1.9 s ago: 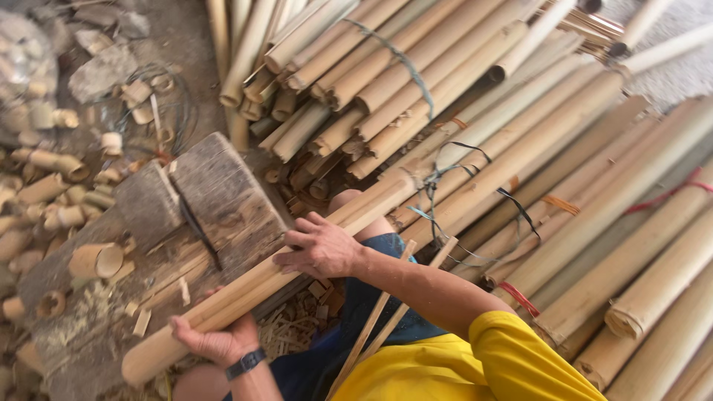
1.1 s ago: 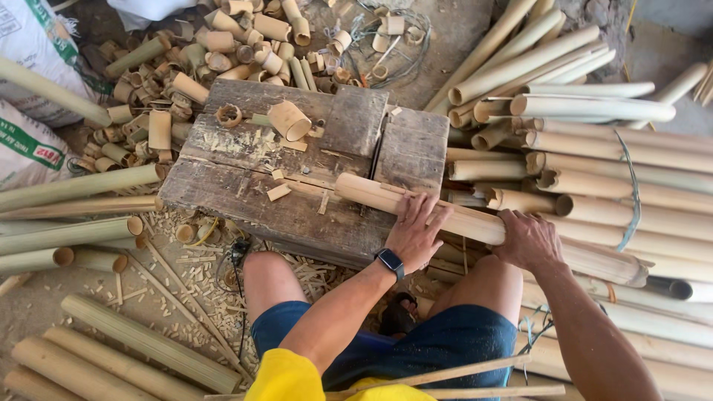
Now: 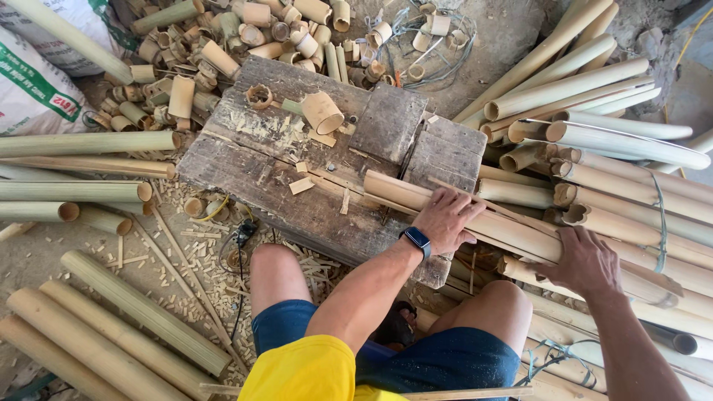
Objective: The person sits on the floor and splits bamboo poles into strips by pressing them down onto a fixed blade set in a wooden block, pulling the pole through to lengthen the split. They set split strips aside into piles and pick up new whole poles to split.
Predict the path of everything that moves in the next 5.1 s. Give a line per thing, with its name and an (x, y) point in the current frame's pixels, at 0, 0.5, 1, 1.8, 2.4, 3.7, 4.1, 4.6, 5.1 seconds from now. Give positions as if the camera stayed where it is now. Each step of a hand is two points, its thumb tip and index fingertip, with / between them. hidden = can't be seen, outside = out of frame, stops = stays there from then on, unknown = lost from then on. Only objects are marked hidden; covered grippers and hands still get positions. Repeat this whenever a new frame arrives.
pale bamboo pole: (518, 236) (509, 246) (503, 239) (522, 246) (529, 266) (473, 328) (459, 345) (464, 364) (593, 317)
thin bamboo measuring stick: (540, 226) (535, 238) hidden hidden hidden (494, 294) (463, 329) (459, 367) hidden
left hand: (473, 240)/(479, 205) (461, 233)/(455, 203) (465, 241)/(461, 205) (478, 254)/(468, 214) (486, 267)/(481, 209) (407, 333)/(398, 284) (391, 335)/(366, 293) (358, 296)/(344, 291) (425, 321)/(398, 259)
right hand: (529, 269)/(559, 224) (521, 275)/(552, 254) (505, 266)/(534, 244) (534, 280)/(562, 249) (549, 290)/(579, 283) (497, 369)/(530, 337) (502, 363)/(505, 332) (450, 366)/(434, 341) (572, 324)/(597, 307)

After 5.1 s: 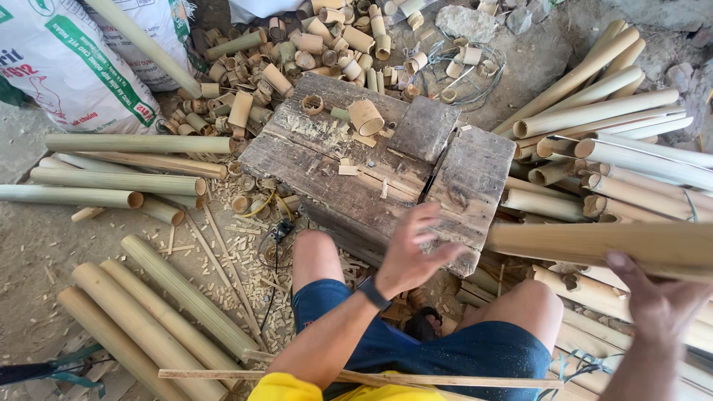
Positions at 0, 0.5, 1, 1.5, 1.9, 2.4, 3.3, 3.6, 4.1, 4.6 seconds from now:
pale bamboo pole: (624, 247) (533, 260) (540, 244) (541, 232) (545, 229) (545, 228) (545, 219) (548, 242) (511, 282) (512, 256)
thin bamboo measuring stick: hidden hidden hidden (550, 224) (559, 227) (557, 235) hidden hidden (517, 268) hidden
left hand: (461, 249)/(435, 202) (477, 214)/(467, 215) (489, 249)/(503, 213) (504, 237)/(502, 194) (506, 232)/(509, 196) (507, 229)/(501, 188) (502, 225)/(502, 193) (478, 246)/(501, 190) (377, 211)/(379, 184) (428, 193)/(397, 165)
right hand: (604, 255)/(628, 239) (538, 300)/(573, 256) (566, 280)/(577, 251) (572, 267)/(576, 246) (565, 260)/(591, 227) (556, 253)/(594, 244) (558, 215)/(576, 243) (570, 258)/(595, 269) (530, 325)/(564, 313) (516, 310)/(548, 315)

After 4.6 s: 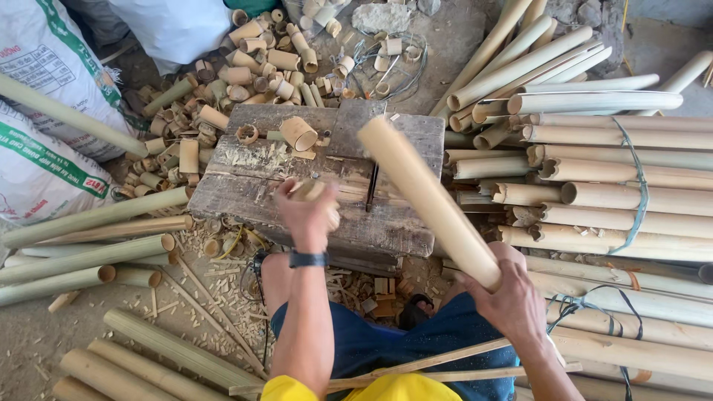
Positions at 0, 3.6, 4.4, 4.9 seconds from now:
tan bamboo pole: hidden outside (668, 321) (688, 295)
right hand: (464, 279)/(500, 274) outside outside outside

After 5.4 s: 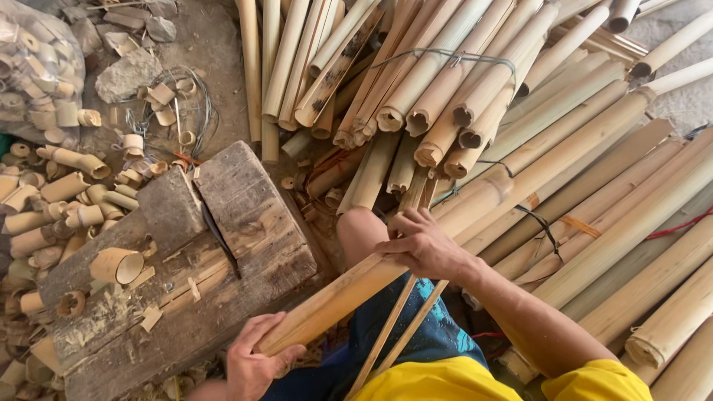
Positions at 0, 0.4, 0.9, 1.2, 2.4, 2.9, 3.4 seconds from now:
tan bamboo pole: (384, 264) (389, 270) (366, 232) (343, 181) (330, 156) (325, 152) (326, 148)
thin bamboo measuring stick: (384, 271) (389, 279) (376, 213) (331, 171) hidden hidden hidden
left hand: (299, 342)/(285, 310) (274, 342)/(272, 331) (278, 300)/(219, 285) (315, 237)/(282, 215) (301, 198)/(269, 176) (296, 195)/(264, 177) (296, 194)/(263, 177)
right hand: (387, 259)/(375, 248) (392, 275)/(379, 256) (410, 235)/(390, 202) (366, 194)/(347, 163) (334, 183)/(334, 143) (323, 184)/(329, 138) (321, 179)/(328, 133)

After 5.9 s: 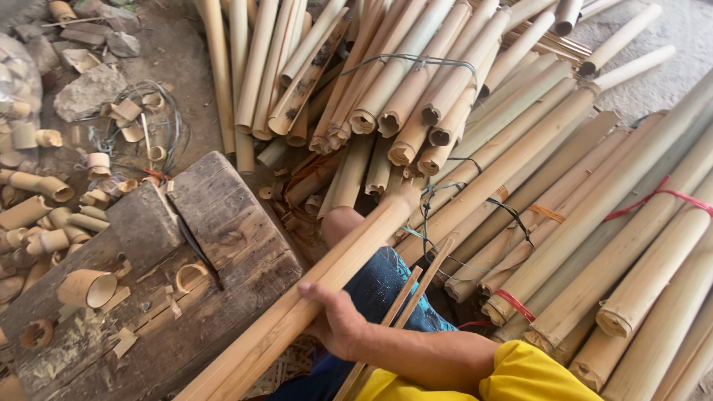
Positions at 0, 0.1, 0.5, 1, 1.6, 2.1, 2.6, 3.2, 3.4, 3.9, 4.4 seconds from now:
tan bamboo pole: (295, 312) (289, 287) (212, 297) (298, 213) (277, 182) (280, 180) (292, 176) (284, 181) (282, 179) (283, 170) (284, 168)
thin bamboo measuring stick: (306, 306) (300, 286) hidden hidden hidden hidden hidden (286, 162) (285, 163) (286, 151) hidden
right hand: (304, 283)/(300, 284) (302, 261)/(305, 250) (301, 288)/(270, 257) (329, 212)/(308, 185) (308, 182)/(290, 161) (311, 179)/(290, 158) (318, 179)/(301, 159) (311, 183)/(293, 160) (312, 180)/(291, 159) (311, 175)/(295, 143) (318, 172)/(316, 140)

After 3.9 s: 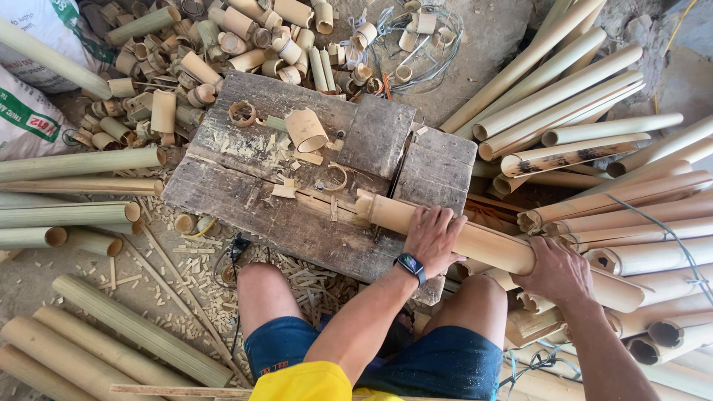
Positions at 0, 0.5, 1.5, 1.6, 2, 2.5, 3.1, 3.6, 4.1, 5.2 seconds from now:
tan bamboo pole: (499, 250) (499, 246) (546, 306) (571, 355) outside hidden hidden hidden hidden hidden
thin bamboo measuring stick: (518, 239) hidden hidden hidden outside outside (690, 337) outside hidden outside
tied bundle of bamboo poles: (646, 247) (646, 247) (646, 247) (646, 247) (646, 247) (618, 279) (618, 292) (608, 307) outside outside
left hand: (461, 260)/(461, 216) (470, 258)/(462, 215) (474, 316)/(466, 290) (457, 336)/(453, 309) (501, 398)/(502, 366) (556, 348)/(529, 289) (532, 341)/(510, 281) (485, 346)/(499, 295) outside outside
right hand: (514, 279)/(531, 243) (518, 282)/(542, 256) (559, 369)/(591, 348) outside outside outside/(709, 316) (663, 317)/(674, 346) (676, 369)/(670, 393) outside outside

